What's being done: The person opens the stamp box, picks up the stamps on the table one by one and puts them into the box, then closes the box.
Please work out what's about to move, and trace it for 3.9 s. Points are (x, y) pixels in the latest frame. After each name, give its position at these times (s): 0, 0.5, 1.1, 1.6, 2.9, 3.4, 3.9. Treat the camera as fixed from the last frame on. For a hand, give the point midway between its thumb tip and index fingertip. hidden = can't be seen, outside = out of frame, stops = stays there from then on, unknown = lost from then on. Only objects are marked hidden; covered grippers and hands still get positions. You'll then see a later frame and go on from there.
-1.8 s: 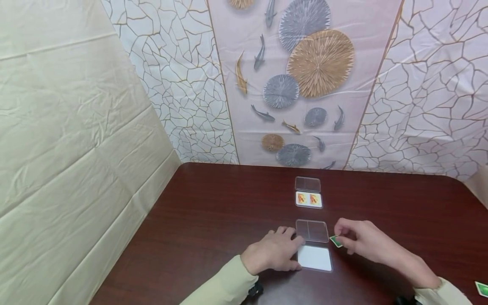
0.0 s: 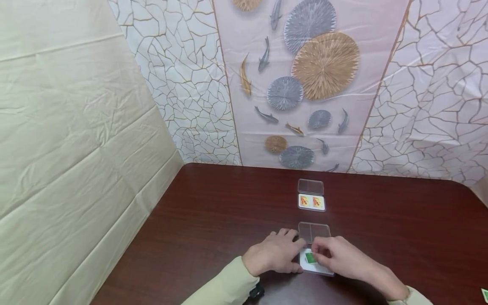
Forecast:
right hand: (316, 255) (315, 257) (316, 258) (318, 258) (344, 256) (363, 257) (385, 258)

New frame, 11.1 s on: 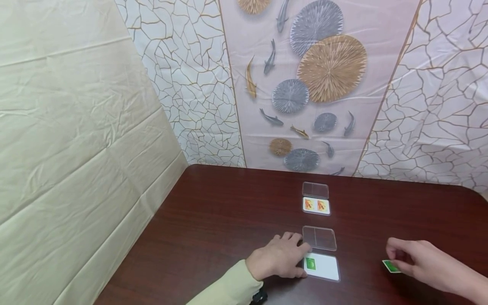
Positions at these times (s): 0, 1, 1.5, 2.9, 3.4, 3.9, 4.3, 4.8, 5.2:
green stamp: (392, 266) (364, 264) (351, 265) (328, 266) stops
left hand: (314, 261) (313, 261) (313, 261) (312, 262) (313, 262) (313, 262) (313, 261) (315, 247) (316, 239)
right hand: (394, 260) (366, 259) (353, 262) (331, 260) (331, 259) (331, 261) (331, 260) (334, 251) (333, 242)

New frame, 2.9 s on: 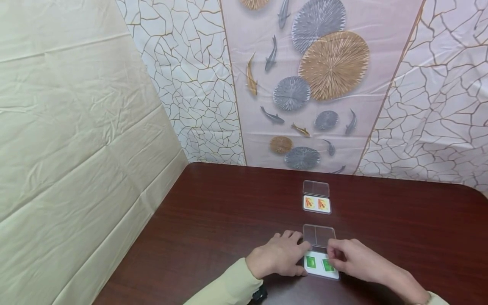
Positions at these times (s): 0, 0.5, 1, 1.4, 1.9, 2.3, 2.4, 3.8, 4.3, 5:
left hand: (313, 261) (313, 261) (314, 260) (314, 260) (316, 246) (316, 238) (316, 237) (319, 234) stops
right hand: (332, 259) (332, 258) (332, 260) (332, 259) (335, 249) (333, 241) (333, 239) (328, 236) stops

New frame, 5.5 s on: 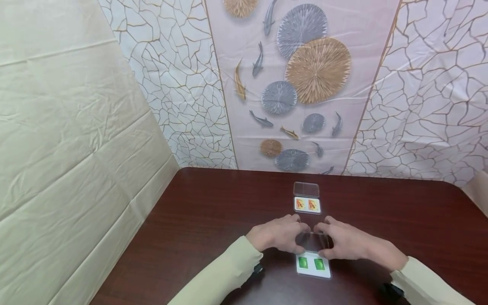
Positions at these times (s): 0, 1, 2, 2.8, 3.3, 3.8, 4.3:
left hand: (311, 242) (312, 252) (312, 262) (313, 263) (312, 254) (314, 238) (312, 227)
right hand: (319, 243) (320, 255) (319, 264) (319, 263) (324, 258) (325, 244) (326, 229)

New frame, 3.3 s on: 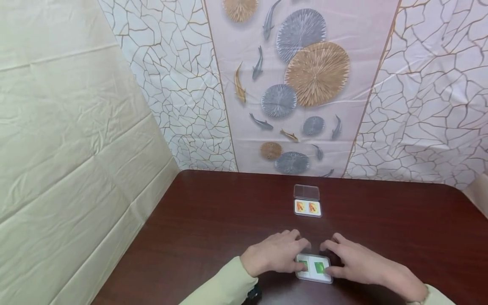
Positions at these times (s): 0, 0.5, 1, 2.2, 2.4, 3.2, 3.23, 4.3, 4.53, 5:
left hand: (312, 257) (314, 241) (312, 229) (303, 199) (302, 197) (301, 192) stops
right hand: (324, 261) (325, 247) (326, 231) (319, 199) (318, 196) (316, 191) stops

